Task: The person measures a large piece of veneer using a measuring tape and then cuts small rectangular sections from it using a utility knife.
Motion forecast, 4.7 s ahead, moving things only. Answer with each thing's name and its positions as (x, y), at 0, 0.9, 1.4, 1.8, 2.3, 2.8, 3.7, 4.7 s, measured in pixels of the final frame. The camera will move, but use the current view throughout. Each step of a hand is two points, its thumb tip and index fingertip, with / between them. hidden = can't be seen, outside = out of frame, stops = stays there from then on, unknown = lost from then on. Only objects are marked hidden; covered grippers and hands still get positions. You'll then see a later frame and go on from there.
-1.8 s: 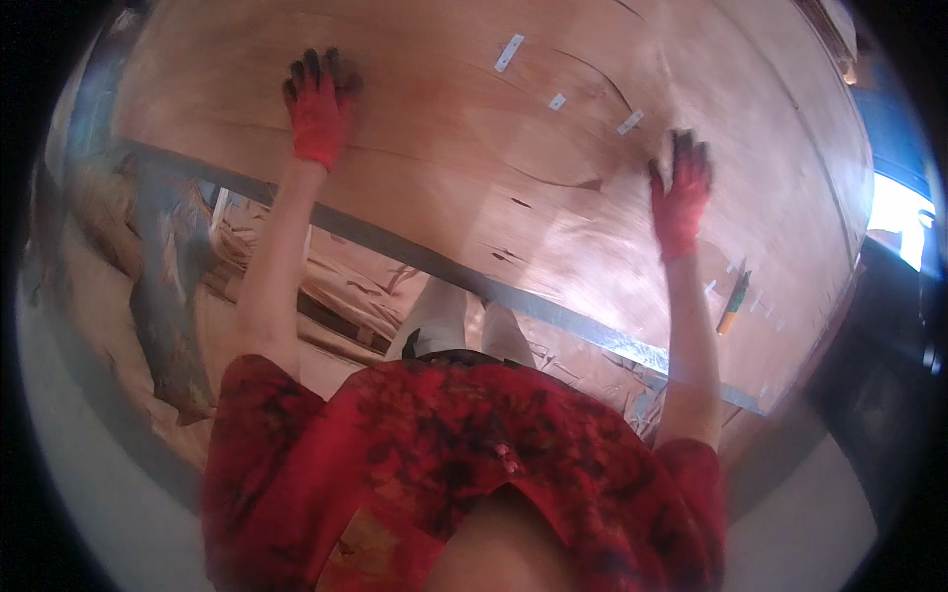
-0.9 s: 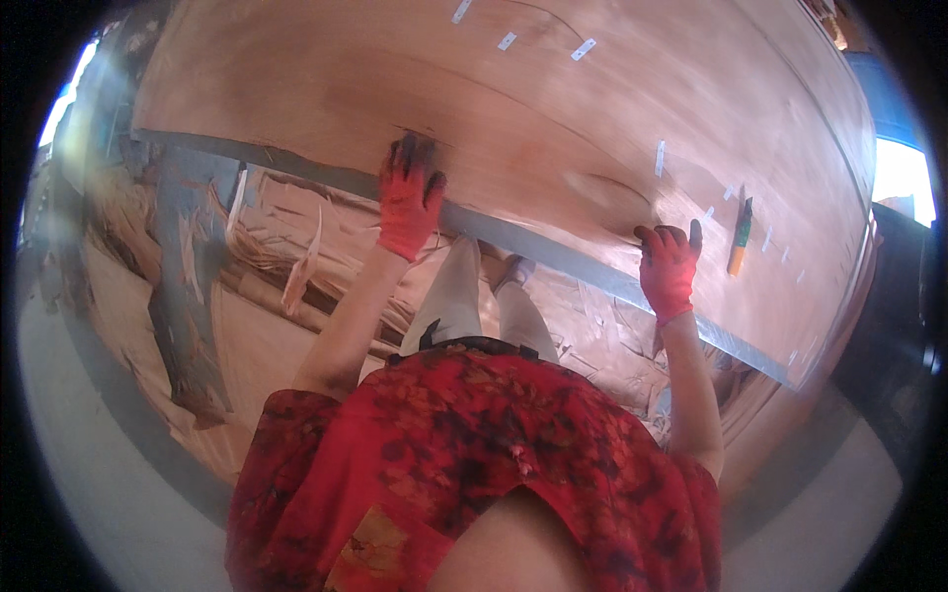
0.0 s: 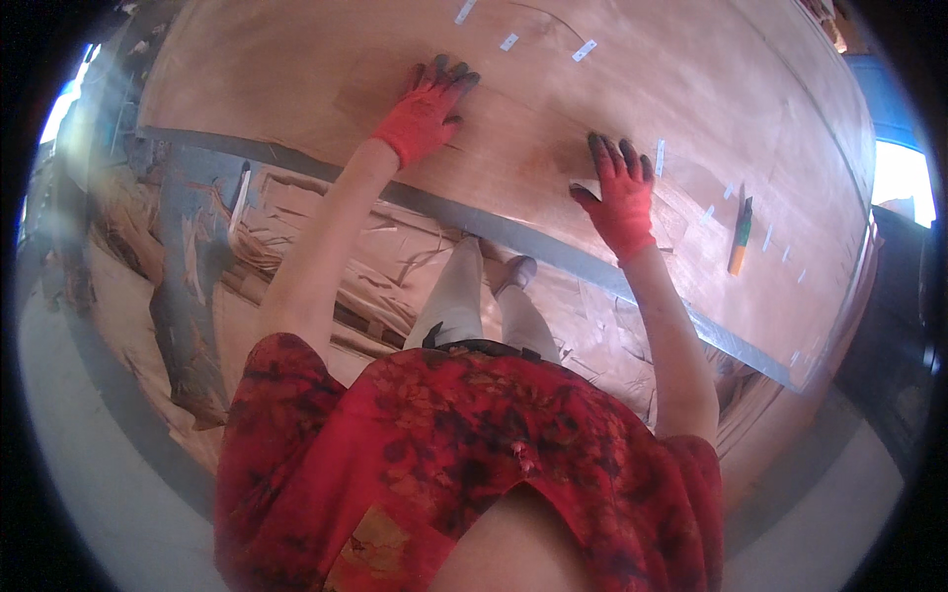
green and yellow utility knife: (741, 234) (741, 234) (741, 234) (741, 234) (743, 227) (727, 239) (725, 382) (724, 407)
narrow veneer strip: (521, 141) (497, 97) (497, 151) (497, 109) (504, 25) outside hidden hidden
wide taped veneer strip: hidden hidden hidden hidden hidden (724, 385) (724, 385) (762, 398)
left hand: (456, 119)/(473, 75) (414, 114)/(430, 95) (421, 168)/(435, 148) (409, 114)/(418, 96) outside outside (765, 313)/(793, 308) (743, 311)/(765, 300)
right hand: (576, 189)/(593, 136) (582, 176)/(567, 158) (559, 208)/(542, 190) (578, 177)/(561, 153) (719, 247)/(749, 240) (713, 257)/(739, 250) (722, 377)/(723, 372) (726, 398)/(730, 396)

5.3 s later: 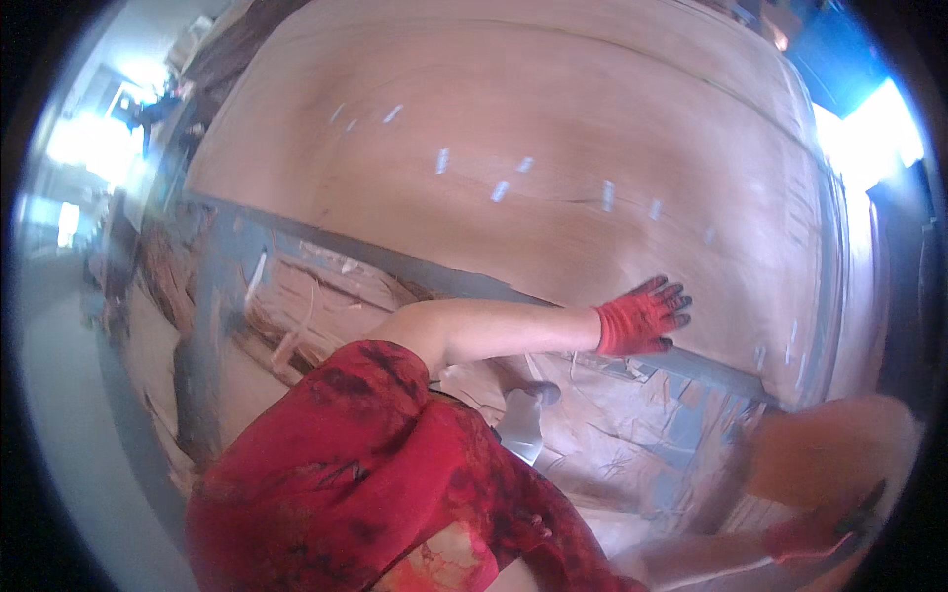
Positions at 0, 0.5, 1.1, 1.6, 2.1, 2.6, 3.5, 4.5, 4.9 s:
green and yellow utility knife: (859, 514) (330, 183) (383, 272) (455, 259) (401, 207) (428, 231) (435, 238) (445, 227) (551, 146)
wide taped veneer strip: (827, 451) (343, 116) (322, 178) (326, 171) (320, 162) (321, 186) (300, 180) (259, 183) (300, 161)
left hand: (662, 344)/(683, 312) (316, 174)/(345, 166) (314, 192)/(328, 194) (295, 161)/(305, 164) (272, 169)/(283, 169) (297, 204)/(308, 203) (288, 199)/(305, 197) (240, 192)/(248, 190) (286, 132)/(297, 133)
right hand: (851, 507)/(869, 503) (365, 178)/(359, 152) (377, 279)/(380, 261) (446, 255)/(459, 238) (397, 207)/(412, 194) (422, 234)/(433, 224) (431, 236)/(443, 228) (437, 226)/(463, 213) (549, 161)/(553, 155)

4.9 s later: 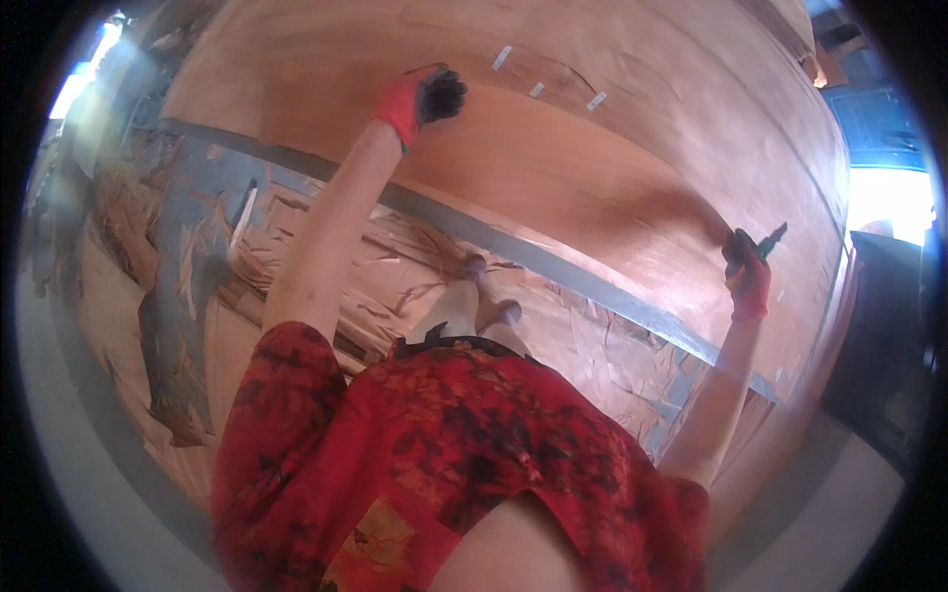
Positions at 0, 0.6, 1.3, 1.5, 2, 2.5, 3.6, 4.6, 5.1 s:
green and yellow utility knife: (763, 247) (753, 266) (733, 281) (617, 276) (580, 279) (575, 279) (528, 258) (558, 244) (525, 232)
wide taped veneer strip: (548, 163) (537, 195) (545, 191) (549, 194) (519, 187) (523, 186) (527, 188) (524, 183) (558, 197)
left hand: (429, 65)/(443, 71) (439, 177)/(422, 141) (459, 172)/(446, 134) (460, 171)/(448, 134) (423, 191)/(411, 160) (409, 196)/(399, 164) (465, 177)/(464, 145) (450, 174)/(451, 146) (446, 176)/(454, 154)
right hand: (745, 244)/(740, 231) (738, 255)/(735, 245) (719, 275)/(731, 263) (622, 273)/(627, 238) (590, 288)/(593, 247) (585, 286)/(588, 247) (524, 274)/(541, 244) (548, 258)/(560, 234) (511, 254)/(534, 217)

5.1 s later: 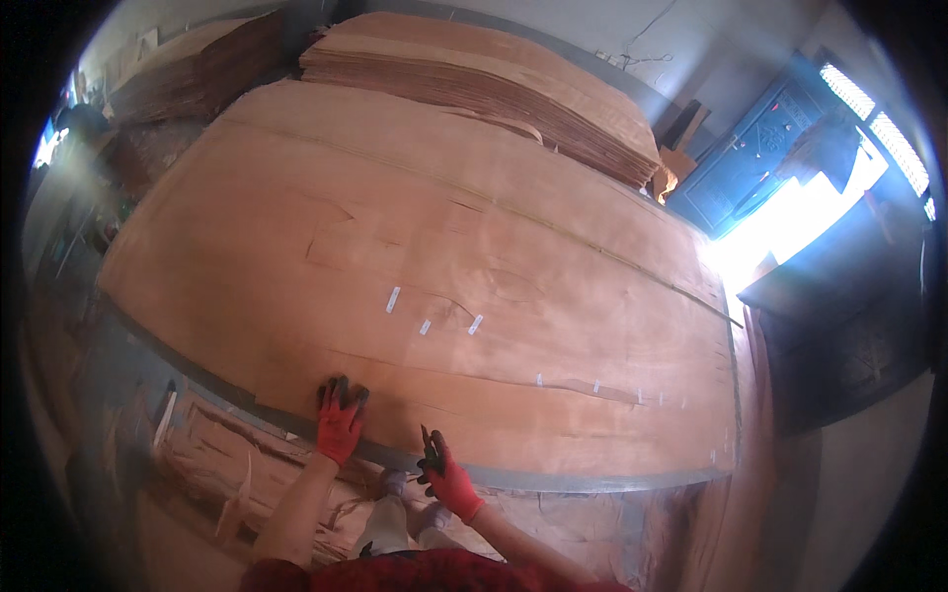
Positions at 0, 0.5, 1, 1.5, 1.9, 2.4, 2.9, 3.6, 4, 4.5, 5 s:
green and yellow utility knife: (431, 450) (409, 460) (365, 421) (360, 417) (363, 417) (376, 439) (430, 484) (366, 383) (376, 383) (402, 382) (416, 385)
wide taped veneer strip: (452, 414) (418, 408) (417, 404) (423, 409) (418, 408) (419, 411) (423, 410) (425, 415) stops
left hand: (354, 413)/(358, 392) (339, 407)/(339, 380) (344, 407)/(349, 386) (349, 405)/(344, 386) (351, 403)/(346, 385) (355, 402)/(345, 386) (365, 404)/(345, 382) (368, 408)/(348, 379) (369, 410)/(348, 382) (369, 405)/(347, 375) (403, 403)/(384, 373)
right hand: (424, 470)/(435, 435) (418, 480)/(422, 445) (381, 441)/(375, 407) (373, 438)/(365, 405) (376, 441)/(368, 406) (385, 466)/(378, 426) (439, 498)/(429, 468) (389, 387)/(369, 389) (395, 388)/(372, 386) (426, 390)/(401, 383) (432, 395)/(408, 385)

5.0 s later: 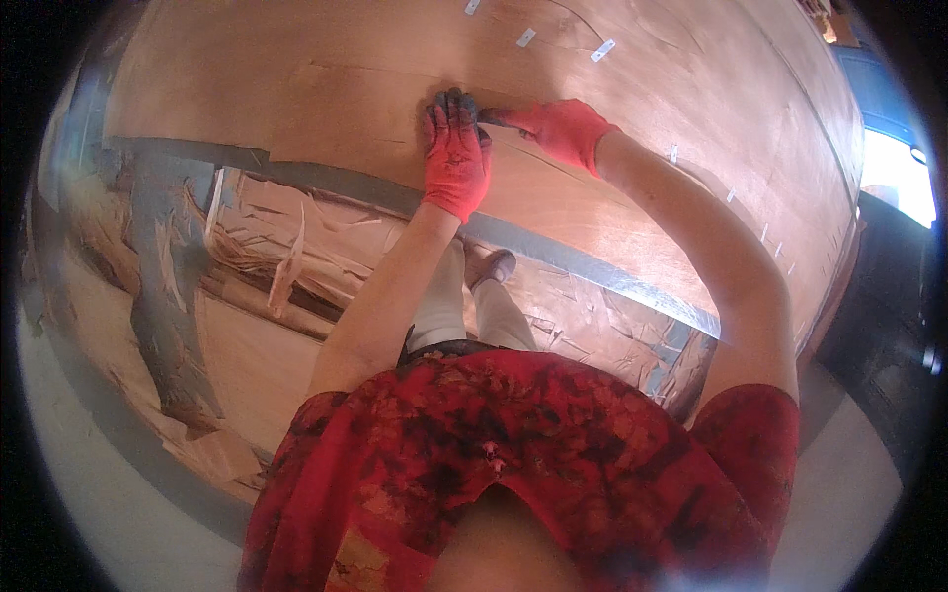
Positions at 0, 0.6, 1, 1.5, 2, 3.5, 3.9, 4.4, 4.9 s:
green and yellow utility knife: (510, 121) (548, 199) (600, 313) (492, 191) (519, 211) stops
wide taped veneer strip: (518, 166) (523, 161) (537, 167) (535, 150) (534, 152) (693, 51) (723, 20) (748, 91) (748, 91)
small cut veneer piece: hidden hidden hidden hidden hidden (506, 171) (505, 163) (509, 167) (540, 194)
left hand: (486, 140)/(463, 98) (479, 135)/(462, 99) (478, 131)/(462, 94) (460, 136)/(443, 100) (463, 136)/(445, 98) (509, 197)/(499, 158) (506, 201)/(497, 159) (500, 195)/(494, 158) (475, 160)/(479, 132)
right hand: (530, 135)/(497, 117) (560, 228)/(547, 189) (593, 326)/(593, 291) (514, 203)/(506, 165) (603, 142)/(600, 112) outside outside (692, 223)/(708, 202) (601, 396)/(610, 384)

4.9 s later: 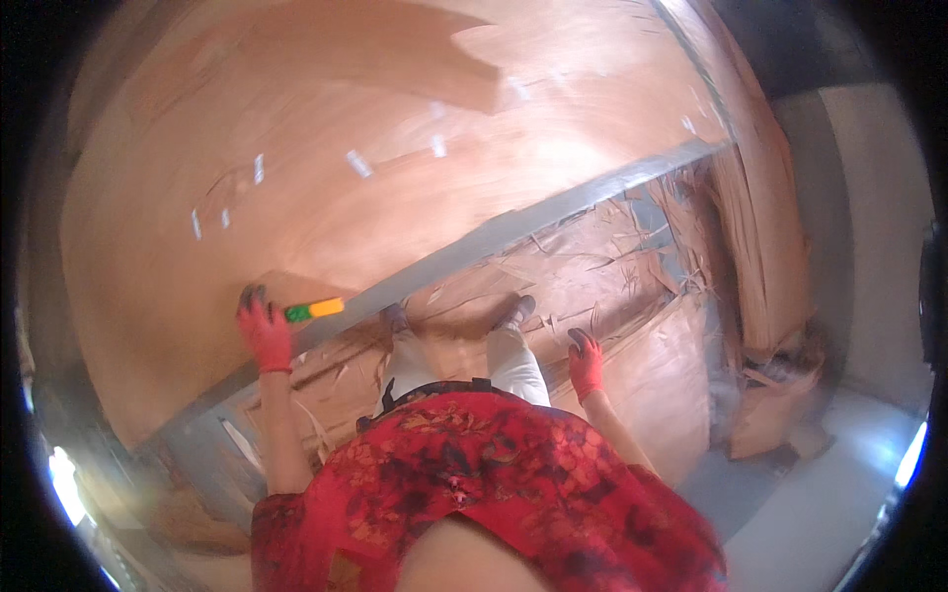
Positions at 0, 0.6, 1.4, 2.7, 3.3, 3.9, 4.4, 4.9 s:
small cut veneer piece: (292, 293) (402, 288) hidden hidden hidden hidden hidden hidden
white paper tape strip: hidden hidden hidden hidden (674, 12) (670, 27) (685, 46) (682, 44)
left hand: (272, 304)/(258, 288) (532, 168)/(532, 141) (675, 125)/(671, 104) (731, 105)/(723, 94) (679, 48)/(677, 50) (692, 41)/(692, 43) (697, 47)/(693, 50) (690, 46)/(682, 43)
right hand: (572, 346)/(570, 330) (686, 273)/(684, 266) (723, 160)/(716, 143) (670, 48)/(660, 36) (694, 16)/(691, 19) (727, 34)/(713, 28) (690, 40)/(686, 41) (692, 30)/(674, 15)

